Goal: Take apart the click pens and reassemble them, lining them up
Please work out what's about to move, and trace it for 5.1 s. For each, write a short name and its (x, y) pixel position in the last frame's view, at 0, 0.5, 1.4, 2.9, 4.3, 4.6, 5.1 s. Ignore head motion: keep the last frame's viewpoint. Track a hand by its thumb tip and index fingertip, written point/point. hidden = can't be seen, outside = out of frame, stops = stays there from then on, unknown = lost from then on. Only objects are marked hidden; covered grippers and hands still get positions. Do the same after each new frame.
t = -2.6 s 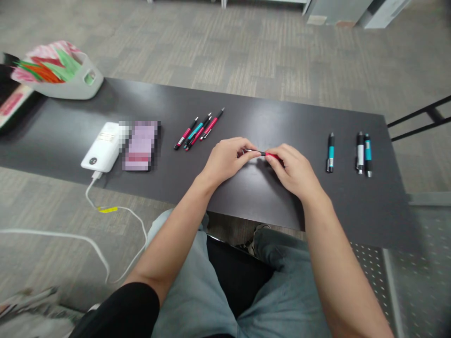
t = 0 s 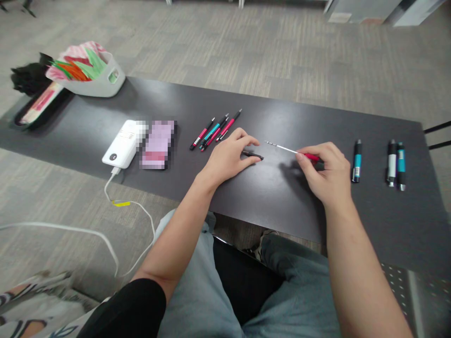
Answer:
red pen barrel: (314, 159) (314, 156) (314, 160) (319, 157) (300, 163) (298, 164) (301, 169)
white ink refill: (284, 148) (286, 143) (284, 154) (290, 142) (273, 156) stops
small metal spring: (271, 144) (274, 137) (268, 152) hidden (253, 152) stops
left hand: (254, 160)/(257, 147) (242, 156)/(243, 150) (264, 154)/(267, 151) (249, 157)/(254, 151) (243, 154)/(246, 144) (246, 156)/(249, 144) (245, 155)/(250, 146)
right hand: (296, 154)/(294, 158) (299, 151)/(295, 155) (298, 157)/(292, 158) (302, 150)/(299, 155) (289, 165)/(289, 166) (283, 165)/(289, 168) (289, 164)/(284, 155)

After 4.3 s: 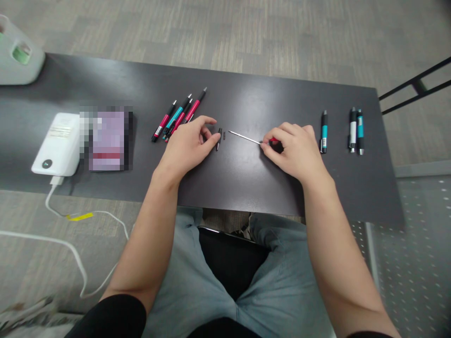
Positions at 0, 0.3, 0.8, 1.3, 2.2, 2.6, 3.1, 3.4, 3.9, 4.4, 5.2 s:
red pen barrel: (274, 142) (272, 143) (275, 147) (263, 155) (248, 150) (246, 148) (277, 130) (286, 140) (298, 164) (295, 167) (264, 136)
white ink refill: (246, 138) (246, 139) (247, 141) (246, 149) (234, 138) (230, 136) (236, 127) stops
left hand: (215, 140)/(217, 128) (219, 141)/(221, 128) (218, 141)/(222, 130) (211, 136)/(217, 125) (210, 137)/(216, 128) (210, 137)/(217, 129) (220, 130)/(223, 124) (269, 159)/(266, 143) (286, 163)/(267, 166) (289, 154)/(267, 155) (256, 118)/(249, 117)
right hand: (263, 145)/(264, 146) (258, 146)/(264, 148) (263, 144)/(257, 135) (252, 147)/(243, 144) (232, 145)/(227, 133) (229, 142)/(224, 130) (289, 103)/(250, 117) (322, 102)/(262, 125) (266, 171)/(251, 155) (262, 168)/(255, 160) (257, 141)/(258, 139)

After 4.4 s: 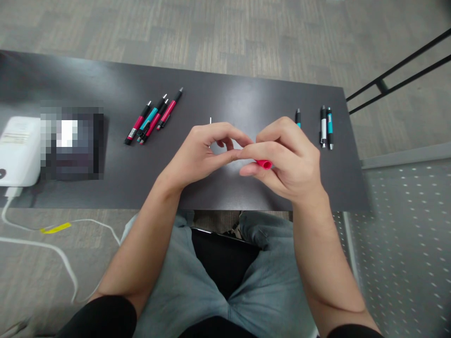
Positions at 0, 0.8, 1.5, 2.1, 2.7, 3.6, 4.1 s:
red pen barrel: (264, 163) (240, 135) (248, 129) (240, 132) (233, 137) (229, 134) (229, 134)
small white click piece: hidden (230, 148) (230, 144) hidden hidden (216, 127) (218, 128)
left hand: (259, 151)/(242, 153) (228, 117)/(224, 116) (226, 142)/(229, 144) (223, 140)/(230, 144) (217, 139)/(225, 142) (213, 136)/(215, 137) (214, 128)/(217, 132)
right hand: (230, 166)/(229, 159) (233, 140)/(235, 137) (239, 136)/(245, 109) (237, 143)/(233, 124) (233, 151)/(229, 132) (230, 148)/(226, 129) (226, 150)/(227, 126)

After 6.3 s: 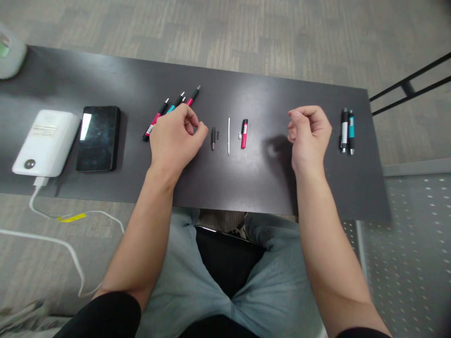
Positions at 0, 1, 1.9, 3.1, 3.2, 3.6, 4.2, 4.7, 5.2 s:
black pen grip with tip: (213, 138) (207, 139) (203, 135) (206, 134) (205, 134) (208, 134) (210, 129) (195, 120) (215, 126)
small metal spring: (218, 135) (218, 135) (218, 135) (218, 135) (218, 135) (218, 135) (216, 139) (215, 142) (233, 126)
left hand: (198, 129)/(194, 129) (203, 135)/(196, 135) (202, 137)/(200, 135) (213, 135)/(212, 129) (216, 139)/(214, 134) (210, 139)/(202, 135) (207, 132)/(209, 129) (198, 126)/(198, 118) (216, 133)/(217, 122)
right hand: (289, 109)/(291, 117) (269, 117)/(273, 120) (258, 126)/(264, 131) (270, 131)/(275, 136) (269, 132)/(274, 137) (261, 132)/(268, 136) (223, 138)/(218, 132) (220, 141)/(217, 142) (230, 128)/(236, 125)

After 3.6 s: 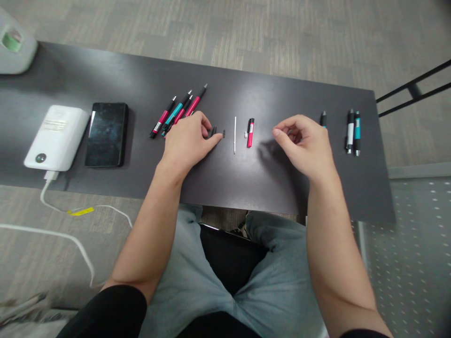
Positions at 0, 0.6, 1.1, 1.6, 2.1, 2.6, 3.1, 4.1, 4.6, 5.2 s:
black pen grip with tip: (214, 132) (217, 127) (202, 119) (222, 125) (245, 132) (256, 139) (255, 140) (240, 139) (225, 135) (222, 129)
white ink refill: (235, 134) (235, 134) (235, 134) (235, 134) (235, 134) (235, 134) (235, 134) (235, 134) (235, 143) (260, 158)
small metal spring: (224, 133) (222, 137) (220, 140) (241, 125) (263, 131) (274, 138) (268, 141) hidden hidden hidden
left hand: (216, 138)/(207, 134) (214, 131)/(216, 127) (205, 125)/(205, 117) (222, 132)/(223, 121) (246, 139)/(248, 128) (268, 146)/(258, 133) (268, 149)/(259, 136) (255, 140)/(236, 136) (235, 136)/(226, 129) (230, 136)/(223, 122)
right hand: (267, 132)/(274, 135) (228, 137)/(223, 131) (225, 140)/(222, 141) (237, 127)/(242, 124) (264, 133)/(265, 124) (270, 145)/(271, 126) (268, 145)/(262, 130) (236, 140)/(231, 136) (234, 144)/(240, 148) (255, 159)/(258, 159)

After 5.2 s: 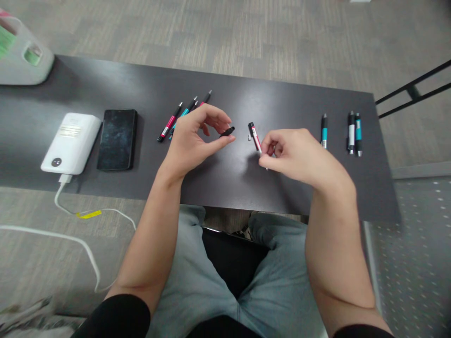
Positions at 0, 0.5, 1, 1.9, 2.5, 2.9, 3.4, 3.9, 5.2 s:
black pen grip with tip: (228, 132) (263, 144) (267, 145) (269, 141) (267, 141) (262, 137) (239, 121) (235, 125) (249, 138)
white ink refill: (265, 160) (331, 121) (322, 130) (301, 129) (291, 129) (292, 122) (250, 102) (248, 113) (276, 128)
small white click piece: (249, 137) (249, 137) (249, 137) (249, 137) (249, 137) (249, 137) (249, 137) (246, 141) (294, 121)
left hand: (235, 138)/(228, 126) (273, 149)/(265, 136) (279, 154)/(270, 137) (276, 152)/(266, 138) (283, 153)/(263, 132) (279, 145)/(261, 128) (247, 127)/(243, 115) (237, 134)/(239, 124) (254, 143)/(258, 138)
right hand: (259, 160)/(262, 160) (291, 120)/(300, 122) (286, 135)/(290, 133) (290, 130)/(284, 130) (283, 120)/(278, 129) (287, 112)/(269, 120) (252, 139)/(249, 133) (249, 140)/(246, 142) (289, 122)/(285, 118)

